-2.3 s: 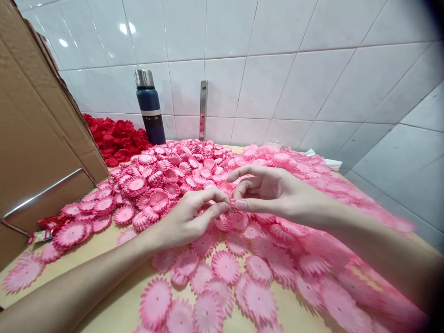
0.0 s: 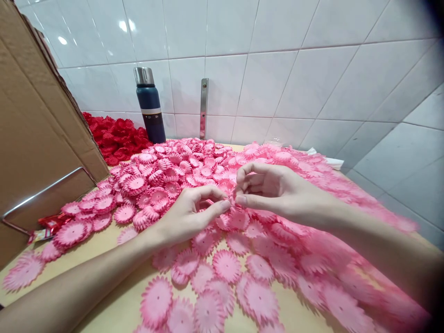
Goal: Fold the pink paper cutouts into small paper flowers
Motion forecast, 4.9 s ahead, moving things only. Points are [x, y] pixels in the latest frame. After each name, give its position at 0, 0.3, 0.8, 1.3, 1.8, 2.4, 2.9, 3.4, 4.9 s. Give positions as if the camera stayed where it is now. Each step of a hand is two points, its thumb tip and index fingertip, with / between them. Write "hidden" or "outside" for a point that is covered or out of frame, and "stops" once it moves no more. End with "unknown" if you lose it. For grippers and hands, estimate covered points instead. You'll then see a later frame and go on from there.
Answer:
left hand: [233, 204]/[233, 211] [225, 198]/[226, 206] [203, 171]/[218, 167] [181, 159]/[198, 159] [200, 169]/[199, 164] [217, 194]/[224, 172] [187, 162]/[191, 152] [208, 176]/[210, 166] [175, 160]/[168, 141]
right hand: [237, 205]/[241, 190] [257, 180]/[255, 177] [233, 201]/[230, 203] [209, 227]/[202, 226] [218, 192]/[210, 192] [243, 169]/[234, 168] [196, 222]/[195, 226] [216, 184]/[215, 180] [187, 258]/[193, 258]

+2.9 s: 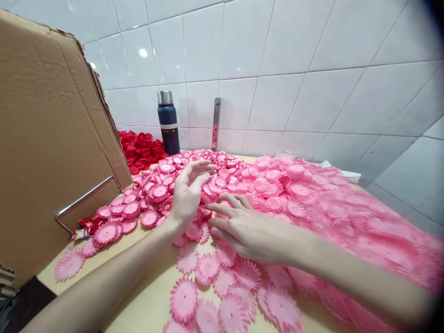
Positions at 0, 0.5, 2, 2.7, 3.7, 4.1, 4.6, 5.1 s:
pink serrated paper cutout: hidden hidden hidden [236, 185] [232, 189] [232, 181] [230, 185] [227, 191]
left hand: [209, 172]/[213, 164] [228, 185]/[230, 176] [197, 171]/[192, 154] [231, 189]/[233, 184] [227, 195]/[227, 195] [230, 189]/[228, 176] [236, 195]/[229, 176] [237, 195]/[227, 209]
right hand: [217, 227]/[215, 231] [237, 193]/[235, 190] [212, 259]/[215, 261] [243, 192]/[243, 186] [241, 193]/[239, 195] [241, 184]/[238, 185] [247, 181]/[237, 190] [255, 169]/[269, 194]

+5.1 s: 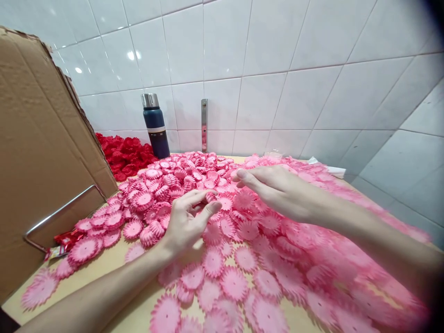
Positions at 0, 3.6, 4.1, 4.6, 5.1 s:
left hand: [221, 201]/[212, 216] [226, 206]/[222, 181] [226, 208]/[221, 184] [208, 203]/[217, 191] [227, 208]/[232, 215]
right hand: [237, 173]/[253, 198] outside/[258, 310] unknown

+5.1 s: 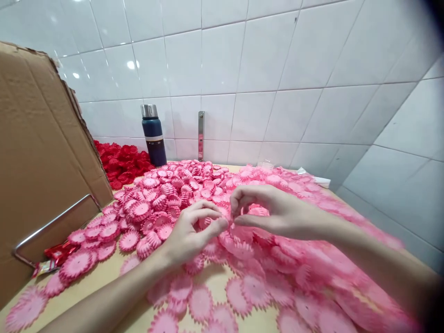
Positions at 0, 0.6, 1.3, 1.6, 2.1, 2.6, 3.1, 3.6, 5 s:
pink serrated paper cutout: [230, 220] [222, 213] [225, 212] [221, 211] [225, 215] [228, 218] [228, 225] [228, 225] [227, 221]
left hand: [225, 219]/[230, 225] [222, 216]/[220, 217] [227, 224]/[227, 212] [222, 216]/[224, 218] [225, 217]/[221, 224] [226, 219]/[227, 224] [226, 224]/[227, 232] stops
right hand: [235, 221]/[234, 217] [224, 219]/[235, 227] [224, 213]/[240, 226] [222, 216]/[229, 230] [229, 219]/[233, 229] [230, 229]/[236, 234] [234, 232]/[232, 240] [234, 234]/[236, 239] [228, 226]/[230, 231]

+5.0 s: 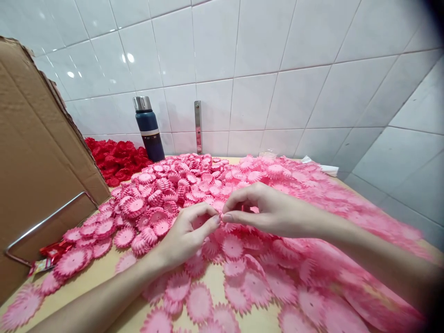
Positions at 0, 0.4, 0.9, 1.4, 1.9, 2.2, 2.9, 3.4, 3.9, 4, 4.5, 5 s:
left hand: [222, 218]/[222, 229] [223, 216]/[223, 224] [223, 216]/[223, 223] [225, 217]/[225, 222] [223, 214]/[223, 219] [224, 214]/[222, 220] [221, 213]/[220, 220] [220, 210]/[219, 220] [225, 216]/[221, 220] [222, 213]/[220, 221] [221, 210]/[219, 217] [222, 212]/[221, 217]
right hand: [222, 221]/[225, 226] [223, 216]/[226, 224] [224, 210]/[231, 221] [225, 210]/[227, 221] [225, 209]/[230, 220] [224, 211]/[226, 221] [223, 215]/[226, 225] [224, 214]/[228, 225] [226, 232]/[226, 229] [224, 228]/[227, 228] [224, 220]/[226, 226] [224, 225]/[224, 226]

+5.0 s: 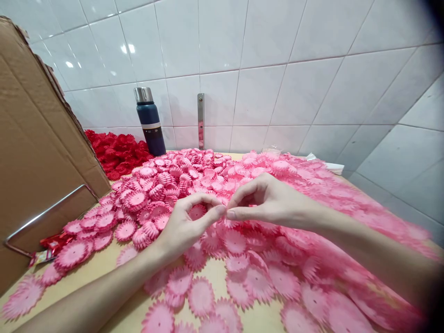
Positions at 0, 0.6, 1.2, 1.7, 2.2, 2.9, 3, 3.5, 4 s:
right hand: [228, 220]/[228, 221] [228, 214]/[226, 222] [229, 214]/[226, 222] [229, 212]/[227, 222] [233, 214]/[228, 223] [240, 188]/[241, 197] [231, 210]/[229, 217] [234, 205]/[233, 215] [235, 214]/[230, 226]

